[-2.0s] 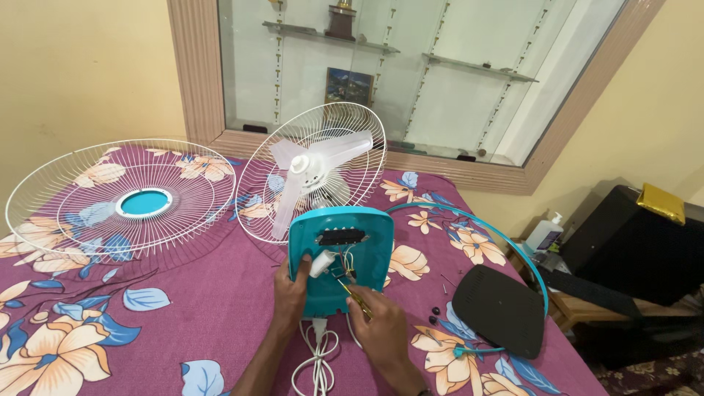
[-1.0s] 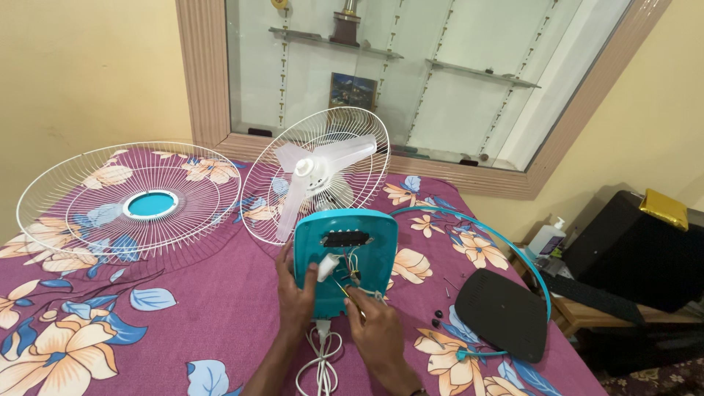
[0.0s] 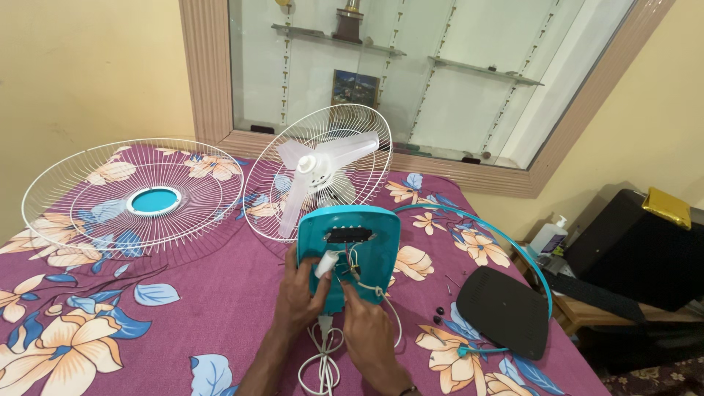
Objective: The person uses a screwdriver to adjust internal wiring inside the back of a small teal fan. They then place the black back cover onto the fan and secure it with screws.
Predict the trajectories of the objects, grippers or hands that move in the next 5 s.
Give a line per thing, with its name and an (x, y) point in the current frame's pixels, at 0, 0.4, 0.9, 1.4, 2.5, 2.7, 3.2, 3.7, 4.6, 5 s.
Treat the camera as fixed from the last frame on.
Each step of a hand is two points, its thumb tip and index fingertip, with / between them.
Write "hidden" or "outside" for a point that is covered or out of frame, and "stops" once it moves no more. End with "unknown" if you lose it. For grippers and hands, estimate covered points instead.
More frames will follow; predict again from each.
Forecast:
yellow-handled screwdriver: (342, 286) (339, 284) (337, 286) (343, 294) (352, 299) (351, 299) (342, 287) (341, 284) (340, 296) (344, 297)
right hand: (349, 301)/(345, 280) (346, 298)/(340, 280) (340, 295)/(339, 282) (343, 291)/(335, 278) (345, 299)/(344, 283) (346, 299)/(346, 284) (345, 302)/(344, 282) (343, 297)/(341, 285) (346, 293)/(331, 287) (350, 294)/(334, 292)

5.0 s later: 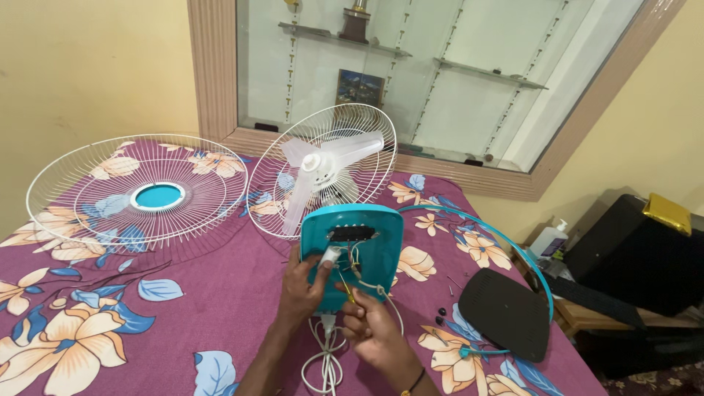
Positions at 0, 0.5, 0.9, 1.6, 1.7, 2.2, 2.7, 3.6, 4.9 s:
yellow-handled screwdriver: (349, 293) (354, 282) (349, 281) (345, 279) (344, 284) (346, 287) (353, 288) (363, 291) (359, 283)
right hand: (356, 290)/(339, 287) (354, 293)/(354, 277) (351, 295)/(350, 281) (348, 293)/(345, 283) (346, 287)/(343, 278) (352, 285)/(337, 282) (360, 285)/(341, 283) (362, 298)/(362, 283) (364, 301)/(362, 281)

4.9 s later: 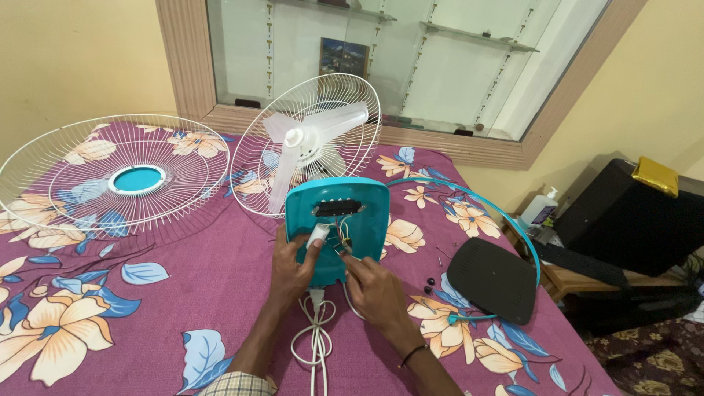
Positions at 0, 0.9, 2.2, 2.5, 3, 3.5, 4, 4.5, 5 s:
yellow-handled screwdriver: (342, 256) (328, 253) (318, 260) (321, 264) (328, 269) (364, 261) (418, 258) (400, 270) (395, 278)
left hand: (321, 241)/(317, 237) (316, 238)/(315, 235) (308, 234)/(312, 226) (310, 234)/(313, 228) (310, 236)/(313, 228) (305, 239)/(302, 228) (344, 255)/(336, 231) (296, 236)/(300, 237) (296, 236)/(299, 237)
right hand: (348, 273)/(345, 255) (345, 272)/(340, 254) (332, 269)/(327, 258) (331, 266)/(323, 259) (343, 266)/(324, 261) (369, 268)/(357, 268) (399, 262)/(402, 248) (389, 270)/(388, 261) (377, 283)/(379, 290)

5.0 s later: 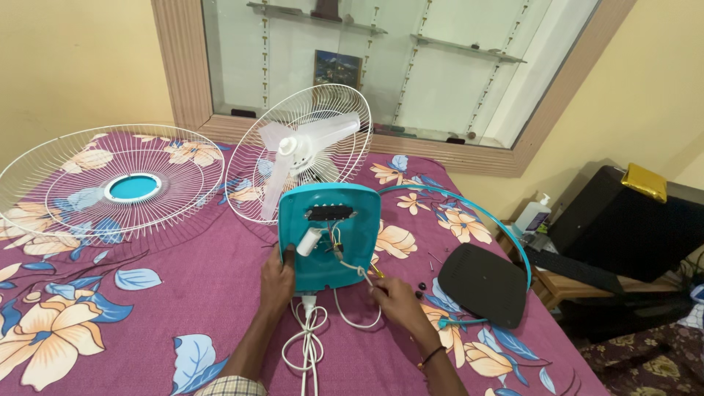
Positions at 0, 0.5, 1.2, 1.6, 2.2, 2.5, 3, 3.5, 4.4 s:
teal table fan: (329, 223) (333, 210) (333, 206) (339, 205) (342, 211) (340, 211) (341, 210) (338, 212) (334, 223)
left hand: (292, 243)/(295, 245) (296, 234)/(301, 235) (296, 232)/(308, 237) (304, 237)/(308, 236) (312, 235)/(308, 249) (311, 234)/(308, 246) (313, 237)/(307, 245) (308, 237)/(303, 242) (294, 244)/(298, 247)
right hand: (372, 290)/(374, 297) (345, 279)/(348, 277) (341, 276)/(360, 275) (339, 278)/(356, 271) (386, 259)/(399, 243) (346, 253)/(345, 224) (335, 253)/(334, 217) (318, 264)/(334, 224) (374, 250)/(372, 246)

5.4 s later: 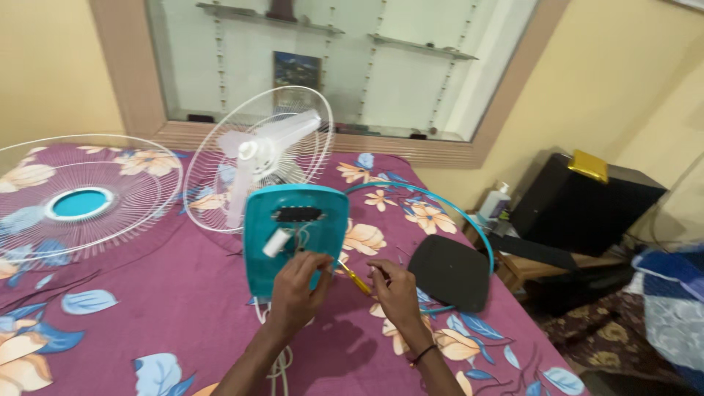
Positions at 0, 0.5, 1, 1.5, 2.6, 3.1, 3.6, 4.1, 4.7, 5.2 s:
teal table fan: (295, 225) (295, 225) (295, 225) (295, 225) (295, 225) (295, 225) (295, 225) (295, 225) (276, 233) (289, 226)
black fan back cover: (450, 273) (450, 273) (442, 270) (446, 262) (415, 226) (387, 260) (369, 267) (345, 246) (340, 245) (297, 254)
left hand: (330, 268)/(329, 260) (421, 286)/(417, 261) (408, 271)/(398, 255) (410, 264)/(401, 248) (393, 213)/(390, 203) (392, 242)/(391, 225) (336, 218)/(339, 211) (232, 223)/(236, 218) (238, 244)/(249, 235) (271, 241)/(249, 206)
right hand: (374, 269)/(368, 262) (451, 286)/(449, 278) (472, 300)/(488, 297) (477, 295)/(493, 282) (442, 296)/(439, 283) (409, 269)/(429, 237) (411, 257)/(411, 249) (390, 244)/(387, 237) (376, 250)/(374, 245) (339, 258)/(341, 254)

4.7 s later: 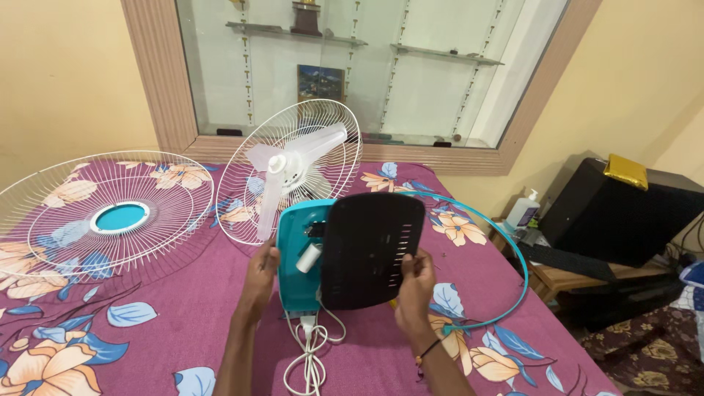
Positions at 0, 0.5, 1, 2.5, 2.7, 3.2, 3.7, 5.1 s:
teal table fan: (309, 239) (323, 232) (321, 231) (321, 225) (321, 223) (319, 223) (315, 218) (318, 230)
black fan back cover: (371, 251) (330, 259) (328, 257) (326, 250) (326, 250) (322, 250) (317, 243) (322, 255)
left hand: (274, 249)/(282, 241) (306, 247)/(284, 213) (309, 243)/(289, 222) (307, 236)/(276, 202) (307, 236)/(275, 200) (299, 234)/(271, 206) (287, 226)/(263, 204) (316, 250)/(285, 235)
right hand: (407, 256)/(405, 251) (370, 263)/(372, 259) (364, 261)/(379, 260) (352, 268)/(374, 236) (350, 269)/(377, 235) (357, 258)/(376, 227) (355, 253)/(373, 224) (342, 294)/(350, 265)

